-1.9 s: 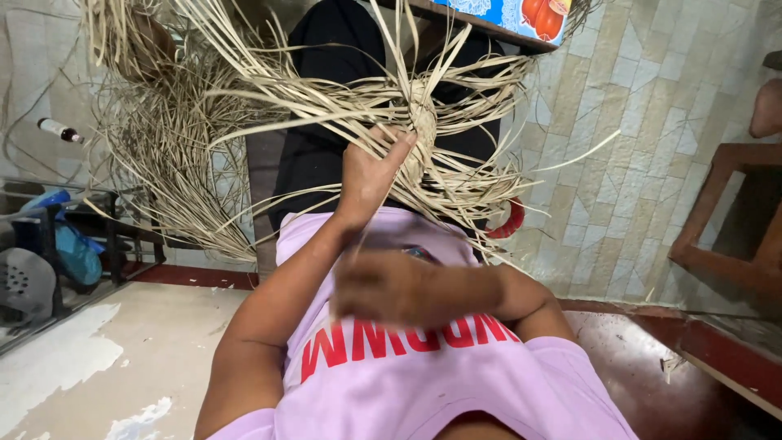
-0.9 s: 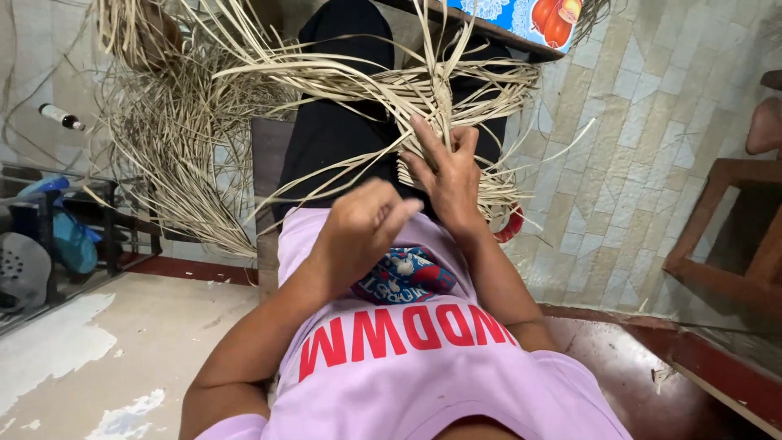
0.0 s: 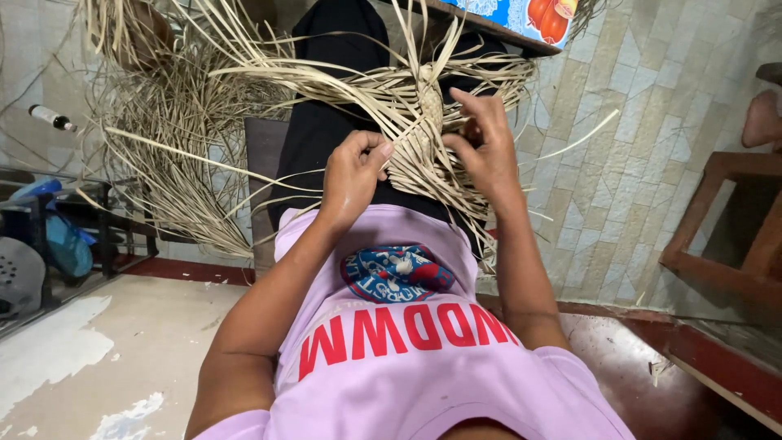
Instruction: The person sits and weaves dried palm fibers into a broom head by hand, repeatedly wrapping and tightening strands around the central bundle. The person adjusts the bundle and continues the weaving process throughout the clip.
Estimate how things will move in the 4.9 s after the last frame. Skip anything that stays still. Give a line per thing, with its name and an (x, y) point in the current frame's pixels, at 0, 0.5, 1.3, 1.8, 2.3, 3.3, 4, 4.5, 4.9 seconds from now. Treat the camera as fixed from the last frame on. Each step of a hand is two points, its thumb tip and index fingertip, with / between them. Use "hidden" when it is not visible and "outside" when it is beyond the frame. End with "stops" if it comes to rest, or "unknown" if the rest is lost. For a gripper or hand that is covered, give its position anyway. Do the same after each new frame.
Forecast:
left hand: (388, 147)/(390, 147) (384, 148)/(386, 153) (394, 151)/(396, 156) (390, 152)/(390, 152) (390, 149)/(392, 149) (390, 147)/(394, 134) (400, 149)/(396, 138) (404, 145)/(400, 138) (397, 145)/(396, 135)
right hand: (443, 135)/(454, 93) (451, 97)/(451, 96) (420, 162)/(416, 147) (720, 259)/(747, 224) (393, 151)/(396, 141) (387, 139)/(390, 133) (384, 138)/(395, 129) (416, 184)/(408, 150) (383, 144)/(397, 137)

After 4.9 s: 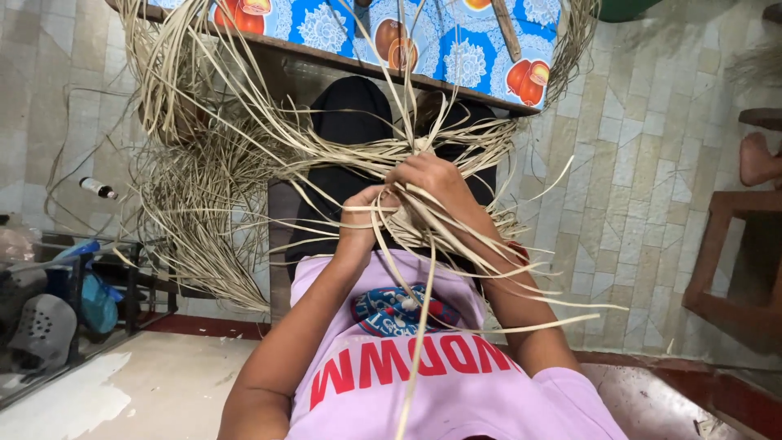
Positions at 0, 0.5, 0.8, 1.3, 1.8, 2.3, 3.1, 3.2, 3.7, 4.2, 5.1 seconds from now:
left hand: (398, 196)/(397, 187) (402, 194)/(400, 194) (410, 191)/(409, 191) (395, 190)/(398, 187) (408, 197)/(405, 199) (416, 199)/(413, 196) (412, 195)/(415, 201) (410, 195)/(414, 203) (412, 198)/(411, 202) (410, 193)/(410, 192) (402, 186)/(403, 193)
right hand: (384, 195)/(396, 188) (415, 206)/(410, 202) (400, 189)/(403, 189) (416, 208)/(409, 206) (428, 211)/(406, 204) (405, 179)/(402, 174) (416, 204)/(415, 203) (418, 205)/(414, 206) (400, 183)/(415, 177) (406, 175)/(412, 171) (416, 198)/(414, 197)

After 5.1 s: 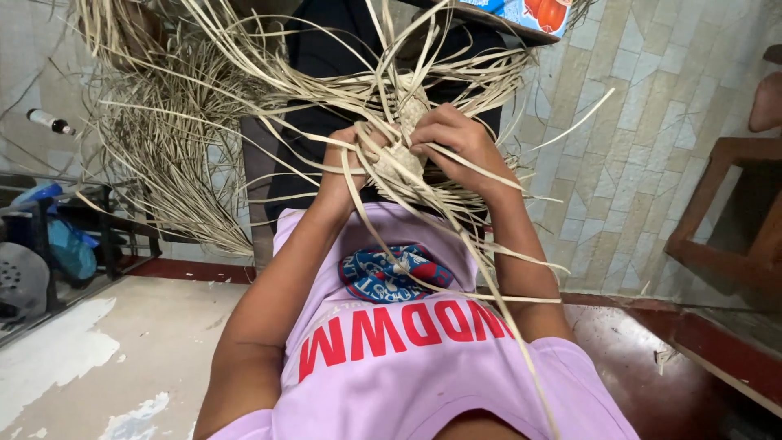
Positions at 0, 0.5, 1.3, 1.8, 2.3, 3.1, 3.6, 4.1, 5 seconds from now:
woven palm fiber bundle: (404, 137) (405, 136) (408, 136) (415, 132) (422, 121) (429, 130) (425, 133) (418, 129) (410, 129)
left hand: (396, 131)/(397, 139) (407, 142)/(407, 138) (404, 135)/(401, 138) (401, 137)/(399, 132) (410, 133)/(398, 129) (421, 125)/(416, 114) (428, 121)/(424, 113) (427, 112)/(420, 105) (386, 136)/(384, 145)
right hand: (413, 146)/(411, 145) (407, 116)/(404, 121) (421, 131)/(425, 131) (429, 153)/(433, 132) (395, 208)/(416, 125) (557, 237)/(586, 216) (678, 252)/(749, 268) (400, 189)/(436, 117) (384, 191)/(424, 130)

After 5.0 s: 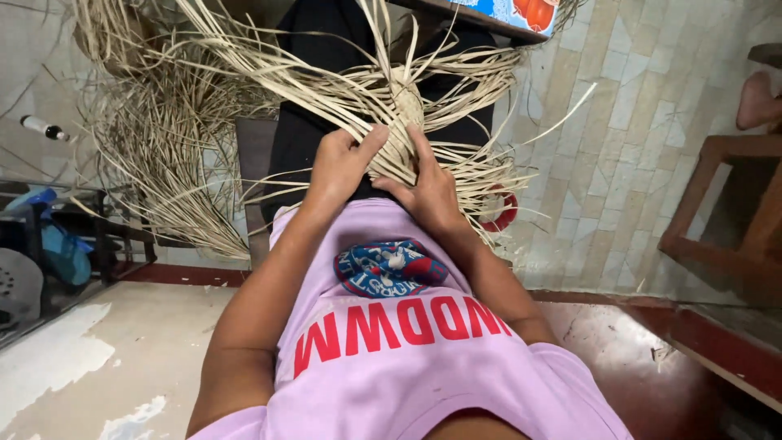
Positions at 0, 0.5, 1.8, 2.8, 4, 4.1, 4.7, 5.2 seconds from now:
woven palm fiber bundle: (401, 125) (398, 127) (407, 110) (408, 112) (409, 102) stops
left hand: (377, 133)/(375, 142) (386, 131)/(381, 139) (388, 122)/(382, 112) (391, 127)/(380, 112) (400, 132)/(395, 128) (403, 134)/(397, 123) (383, 121)/(375, 110) (388, 122)/(382, 113)
right hand: (376, 187)/(414, 126) (397, 176)/(409, 166) (392, 151)/(430, 110) (402, 112)/(415, 97) (370, 132)/(371, 123) (373, 123)/(378, 121) (400, 135)/(407, 125) (386, 123)/(376, 121)

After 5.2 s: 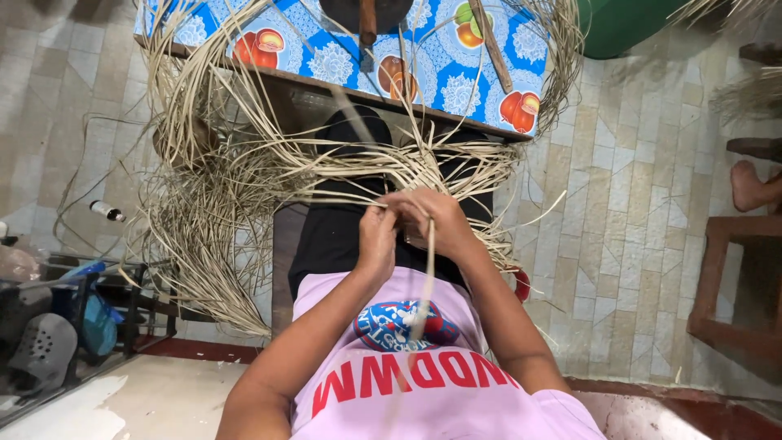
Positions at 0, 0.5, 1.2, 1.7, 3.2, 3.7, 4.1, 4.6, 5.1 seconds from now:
woven palm fiber bundle: (420, 189) (419, 186) (420, 193) (421, 189) (422, 194) (422, 192) (422, 211) stops
left hand: (401, 204)/(396, 197) (416, 203)/(414, 204) (407, 205)/(397, 192) (406, 204)/(411, 211) (397, 190)/(403, 201) (414, 202)/(412, 198) (412, 230)/(408, 226) (420, 230)/(417, 228) (423, 230)/(419, 226)
right hand: (399, 203)/(391, 201) (389, 211)/(399, 202) (416, 206)/(424, 197) (404, 200)/(402, 193) (517, 244)/(567, 222) (404, 234)/(406, 233) (426, 220)/(434, 215) (432, 206)/(445, 194) (432, 195)/(439, 190)

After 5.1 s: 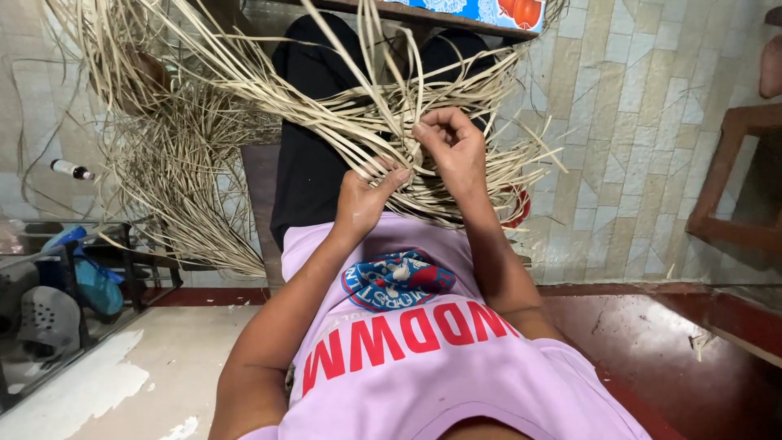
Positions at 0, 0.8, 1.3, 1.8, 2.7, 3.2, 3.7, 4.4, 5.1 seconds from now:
woven palm fiber bundle: (407, 149) (387, 144) (395, 144) (399, 143) (416, 143) (403, 129) (394, 135) (405, 140) (417, 116)
left hand: (408, 172)/(404, 167) (388, 145)/(374, 133) (383, 140)/(376, 130) (382, 125)/(377, 126) (401, 140)/(397, 141) (396, 145)/(392, 145) (393, 150)/(383, 148) (391, 142)/(387, 150) (389, 153)/(383, 149)
right hand: (415, 128)/(424, 120) (368, 140)/(383, 115) (422, 128)/(424, 123) (422, 137)/(432, 130) (368, 10)/outside (410, 149)/(412, 137) (398, 145)/(388, 135) (348, 340)/(328, 338) (395, 156)/(411, 113)

